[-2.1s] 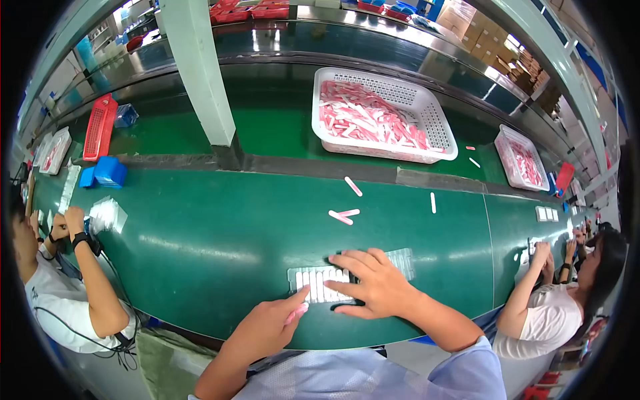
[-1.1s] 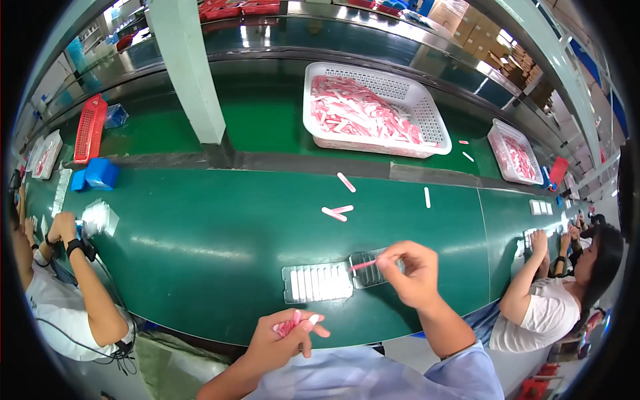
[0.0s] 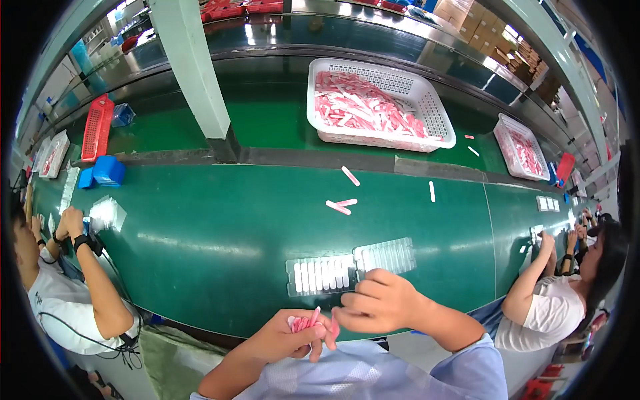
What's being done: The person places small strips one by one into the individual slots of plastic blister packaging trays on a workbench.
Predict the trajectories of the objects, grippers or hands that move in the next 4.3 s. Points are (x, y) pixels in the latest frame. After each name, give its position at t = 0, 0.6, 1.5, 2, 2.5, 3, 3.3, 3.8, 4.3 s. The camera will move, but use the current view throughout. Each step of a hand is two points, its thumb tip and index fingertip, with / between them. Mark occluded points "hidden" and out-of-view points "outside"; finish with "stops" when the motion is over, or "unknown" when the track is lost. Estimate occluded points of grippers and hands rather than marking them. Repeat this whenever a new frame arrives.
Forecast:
clear plastic blister tray: (321, 275) (321, 275) (268, 266) (250, 256) stops
clear plastic blister tray: (384, 258) (384, 258) (384, 258) (384, 258) (351, 277) stops
bunch of pink and white strips: (303, 323) (265, 308) (230, 269) (299, 305) (281, 298) (286, 307) (299, 307) (284, 292) (306, 315)
pink and white strip: (335, 325) (326, 304) (350, 287) (334, 304) (317, 284) hidden hidden hidden hidden
left hand: (324, 327)/(335, 327) (284, 304)/(290, 307) (251, 290)/(241, 244) (326, 304)/(321, 307) (305, 289)/(306, 292) (313, 300)/(315, 288) (319, 303)/(321, 288) (300, 295)/(315, 280) (325, 319)/(335, 321)
right hand: (348, 311)/(342, 310) (342, 314)/(344, 305) (364, 290)/(365, 293) (348, 304)/(347, 293) (361, 288)/(365, 261) (359, 291)/(357, 287) (360, 293)/(349, 284) (359, 295)/(348, 283) (326, 301)/(323, 296)

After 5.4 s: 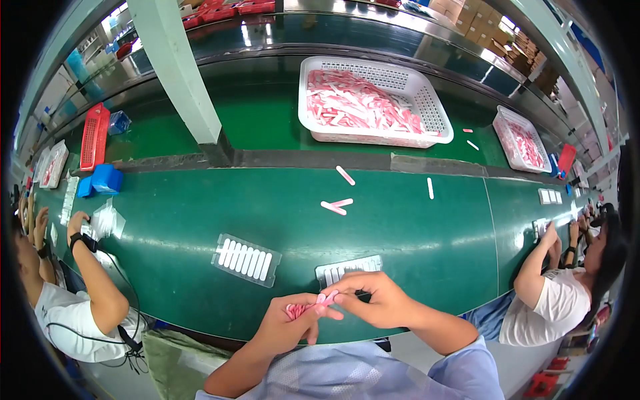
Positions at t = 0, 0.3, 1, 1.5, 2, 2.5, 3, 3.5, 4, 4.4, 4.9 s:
bunch of pink and white strips: (297, 310) (303, 314) (287, 310) (282, 309) (303, 317) (310, 320) (292, 317) (330, 310) (331, 316) (332, 316) (292, 301)
pink and white strip: hidden hidden (310, 301) (303, 300) (327, 310) (335, 312) (369, 292) (365, 296) (362, 283) (357, 275) (356, 278)
left hand: (321, 306)/(335, 302) (331, 309)/(344, 305) (310, 304)/(322, 302) (307, 308)/(319, 301) (331, 318)/(341, 312) (337, 323)/(348, 315) (318, 318)/(329, 312) (337, 305)/(350, 284) (331, 315)/(349, 289) (332, 315)/(349, 289) (313, 307)/(322, 285)
right hand: (336, 299)/(323, 295) (336, 296)/(332, 297) (364, 299)/(356, 283) (371, 296)/(364, 279) (355, 307)/(350, 293) (348, 309)/(341, 304) (379, 288)/(377, 277) (372, 302)/(370, 295) (375, 292)/(375, 288) (349, 311)/(359, 281) (364, 297)/(372, 272)

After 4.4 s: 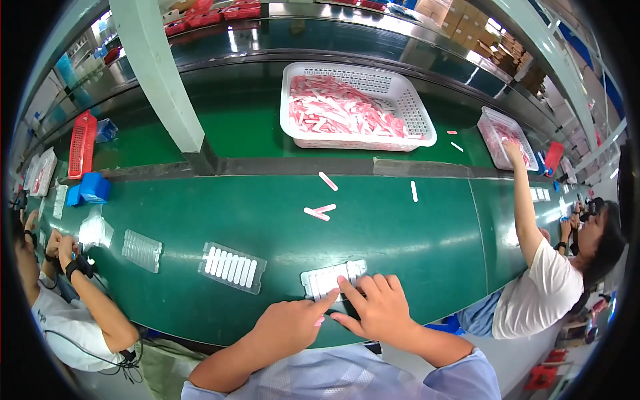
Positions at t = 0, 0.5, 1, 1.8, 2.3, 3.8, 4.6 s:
bunch of pink and white strips: (319, 321) (279, 307) (278, 314) (320, 319) (311, 295) (195, 277) (209, 287)
left hand: (319, 320)/(336, 294) (300, 313)/(308, 291) (298, 320)/(308, 298) (332, 320)/(330, 312) (326, 293)/(328, 282) (218, 271)/(211, 252) (223, 289)/(235, 270)
right hand: (336, 315)/(344, 285) (351, 302)/(357, 276) (356, 296)/(359, 276) (383, 293)/(380, 297) (352, 278)/(343, 266) (353, 271)/(357, 250) (354, 286)/(355, 253)

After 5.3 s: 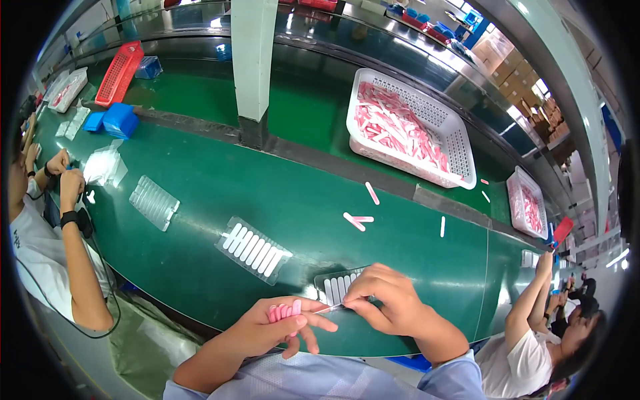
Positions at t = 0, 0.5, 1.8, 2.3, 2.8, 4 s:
clear plastic blister tray: (254, 250) (254, 250) (254, 250) (255, 252) (234, 235) (234, 235)
clear plastic blister tray: (347, 287) (347, 287) (343, 288) (352, 295) (300, 258) (147, 217)
clear plastic blister tray: (154, 202) (154, 202) (154, 202) (154, 202) (150, 195) (210, 272)
bunch of pink and white strips: (284, 311) (296, 303) (251, 282) (223, 244) (178, 215) (215, 310)
left hand: (308, 318)/(326, 304) (319, 305)/(341, 290) (275, 287)/(279, 259) (227, 274)/(244, 222) (192, 224)/(183, 189) (226, 305)/(228, 291)
right hand: (346, 306)/(347, 300) (356, 304)/(359, 297) (362, 317)/(357, 292) (366, 317)/(368, 279) (310, 285)/(313, 242) (151, 207)/(153, 180)

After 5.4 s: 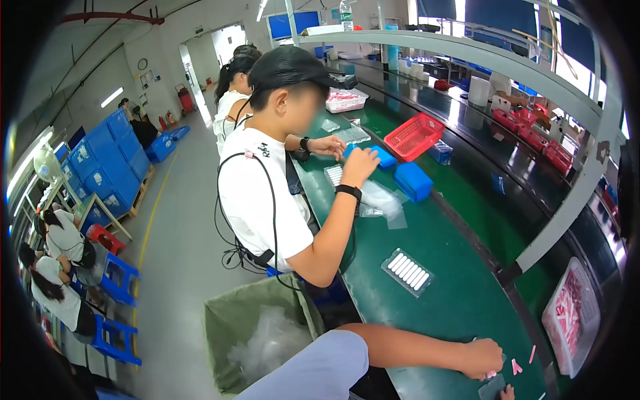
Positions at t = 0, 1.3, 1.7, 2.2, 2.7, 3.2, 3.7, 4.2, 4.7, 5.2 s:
clear plastic blister tray: hidden (495, 346) (492, 344) (481, 348) (485, 358) stops
clear plastic blister tray: (492, 388) (501, 368) (501, 372) (493, 377) (499, 386) (504, 389) stops
bunch of pink and white strips: (490, 375) (491, 341) (486, 333) (464, 335) (485, 315) (475, 333) (476, 322) (472, 311) (471, 328) (473, 309)
pink and white strip: hidden hidden hidden hidden hidden (480, 336) (507, 326) (473, 351) (476, 349) (478, 348)
pink and white strip: hidden hidden hidden hidden hidden hidden hidden hidden (490, 332) (479, 352)
left hand: (479, 377)/(484, 370) (477, 353)/(484, 341) (468, 352)/(488, 328) (457, 359)/(479, 335) (495, 327)/(493, 327) (485, 337)/(488, 341) (487, 328)/(488, 334) (482, 313)/(488, 316) (481, 337)/(484, 345) (483, 312)/(489, 317)
right hand: outside/(505, 391) (498, 384)/(515, 366) (498, 386)/(518, 367) (486, 392)/(508, 368) (482, 394)/(508, 369) (508, 352)/(520, 337) (515, 327)/(515, 329) (456, 374)/(470, 361) (499, 334)/(503, 329) (473, 363)/(483, 355)

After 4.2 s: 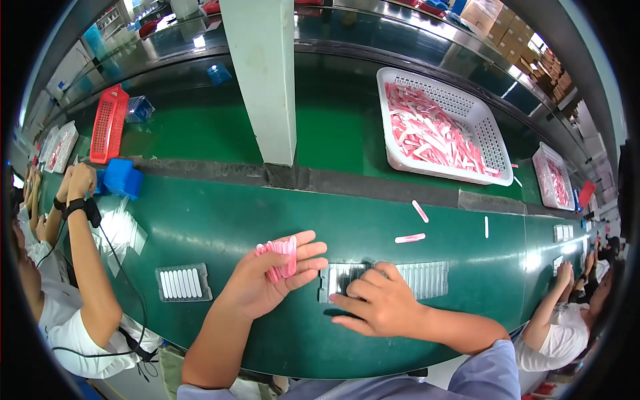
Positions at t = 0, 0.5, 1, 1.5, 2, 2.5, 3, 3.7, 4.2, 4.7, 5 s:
bunch of pink and white strips: (278, 257) (296, 277) (275, 257) (293, 276) (291, 271) (310, 285) (293, 270) (296, 273) (312, 289) (293, 273) (289, 268)
pink and white strip: hidden (320, 271) (339, 283) (348, 283) hidden hidden hidden hidden hidden hidden hidden
pink and white strip: hidden hidden hidden (356, 245) (349, 281) stops
left hand: (289, 253)/(309, 235) (316, 282)/(337, 268) (287, 254)/(309, 237) (312, 283)/(334, 264) (308, 275)/(326, 256) (328, 291)/(347, 273) (308, 270)/(328, 251) (309, 268)/(328, 247) (330, 291)/(349, 273) (313, 275)/(334, 261) (301, 263)/(322, 245)
right hand: (341, 320)/(339, 299) (336, 262)/(334, 255) (344, 301)/(346, 287) (367, 243)/(365, 240) (355, 285)/(352, 272) (335, 281)/(330, 269) (356, 305)/(356, 287) (360, 303)/(365, 295) (358, 276)/(360, 262) (380, 272)/(388, 266) (363, 305)/(374, 298)

